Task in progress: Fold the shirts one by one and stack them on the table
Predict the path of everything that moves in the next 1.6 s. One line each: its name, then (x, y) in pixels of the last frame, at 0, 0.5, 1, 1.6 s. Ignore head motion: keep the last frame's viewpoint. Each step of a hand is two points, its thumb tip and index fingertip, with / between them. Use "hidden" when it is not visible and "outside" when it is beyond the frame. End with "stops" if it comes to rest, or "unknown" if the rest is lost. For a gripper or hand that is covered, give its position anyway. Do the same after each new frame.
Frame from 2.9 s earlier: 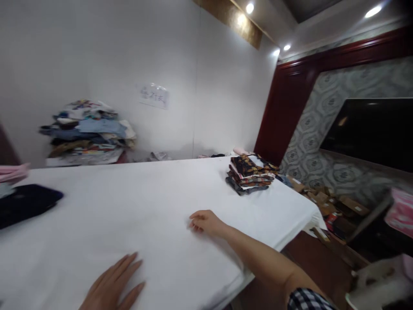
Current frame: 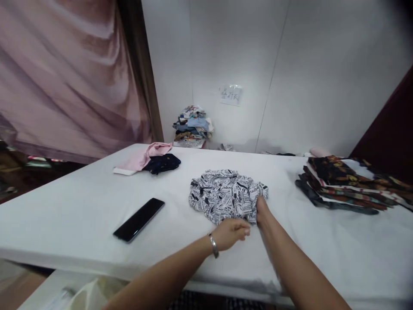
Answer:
black-and-white printed shirt: (226, 195) (227, 196) (230, 196) (233, 203)
left hand: (248, 229)/(249, 230) (219, 207)/(219, 207) (203, 190)/(208, 195) (206, 196)/(207, 196)
right hand: (248, 189)/(239, 191) (253, 194)/(252, 190) (268, 186)/(269, 181) (238, 202)/(236, 196)

